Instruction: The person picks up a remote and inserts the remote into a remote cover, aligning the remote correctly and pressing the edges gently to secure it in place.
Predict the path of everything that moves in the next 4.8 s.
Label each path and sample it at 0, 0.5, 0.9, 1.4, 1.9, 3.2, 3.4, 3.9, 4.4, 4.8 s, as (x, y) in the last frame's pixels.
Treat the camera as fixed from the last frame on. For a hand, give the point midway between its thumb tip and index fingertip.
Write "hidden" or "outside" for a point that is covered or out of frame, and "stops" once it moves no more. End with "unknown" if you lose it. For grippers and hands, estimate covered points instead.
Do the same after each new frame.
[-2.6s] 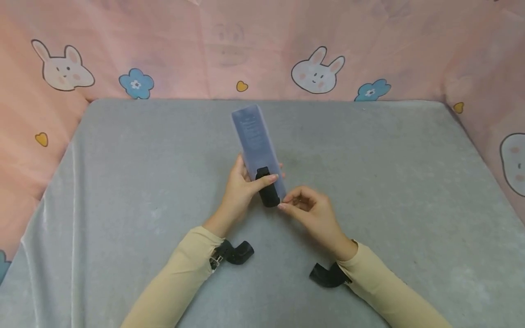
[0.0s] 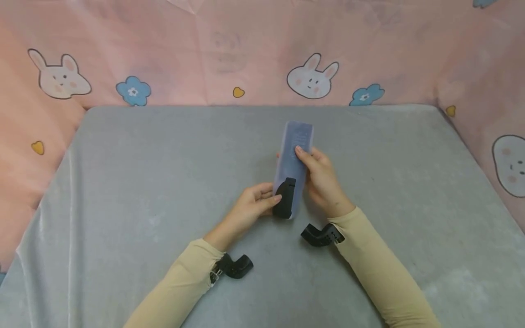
black remote control: (292, 171) (293, 173) (301, 169) (298, 169) (301, 170) (315, 168) (312, 171) (309, 170) stops
translucent silicone remote cover: (292, 169) (293, 171) (301, 167) (298, 168) (301, 169) (315, 169) (312, 172) (309, 169) stops
left hand: (291, 193) (294, 199) (294, 199) (293, 200) (295, 204) (296, 210) (295, 210) stops
right hand: (298, 146) (297, 146) (306, 141) (303, 146) (305, 145) (319, 144) (316, 145) (314, 143) (314, 145) (310, 147)

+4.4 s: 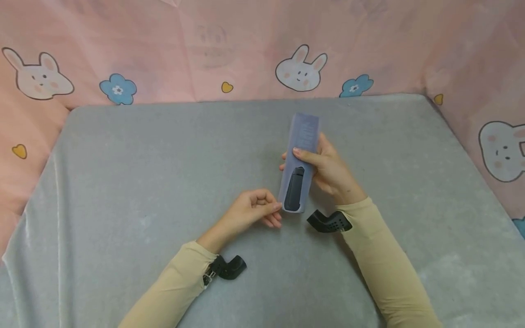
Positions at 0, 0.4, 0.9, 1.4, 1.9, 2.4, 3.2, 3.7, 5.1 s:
black remote control: (299, 164) (296, 165) (291, 170) (290, 167) (294, 163) (295, 160) (297, 160) (300, 159) (289, 169)
translucent silicone remote cover: (299, 163) (296, 164) (291, 169) (290, 166) (294, 162) (295, 159) (297, 159) (300, 158) (289, 169)
right hand: (304, 138) (300, 141) (294, 144) (294, 142) (301, 139) (302, 138) (304, 137) (308, 135) (295, 142)

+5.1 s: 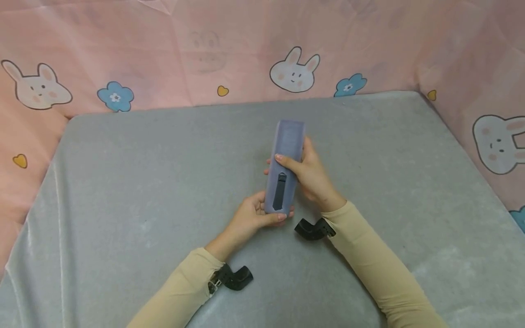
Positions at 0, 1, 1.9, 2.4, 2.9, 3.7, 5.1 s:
left hand: (293, 207) (301, 215) (299, 211) (293, 206) (283, 192) (280, 192) (294, 207)

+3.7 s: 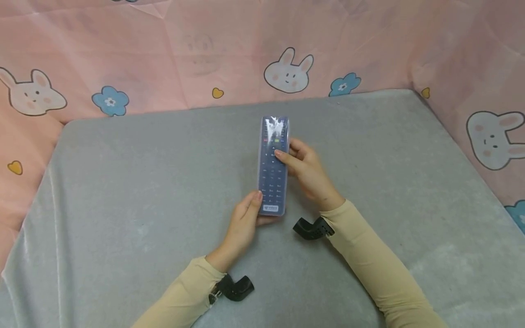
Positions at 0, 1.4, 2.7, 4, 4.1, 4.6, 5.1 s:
black remote control: (274, 166) (277, 167) (263, 175) (258, 181) stops
translucent silicone remote cover: (274, 166) (277, 167) (263, 175) (258, 181) stops
left hand: (276, 192) (289, 207) (275, 200) (261, 191) stops
right hand: (283, 147) (285, 152) (272, 173) (269, 178) stops

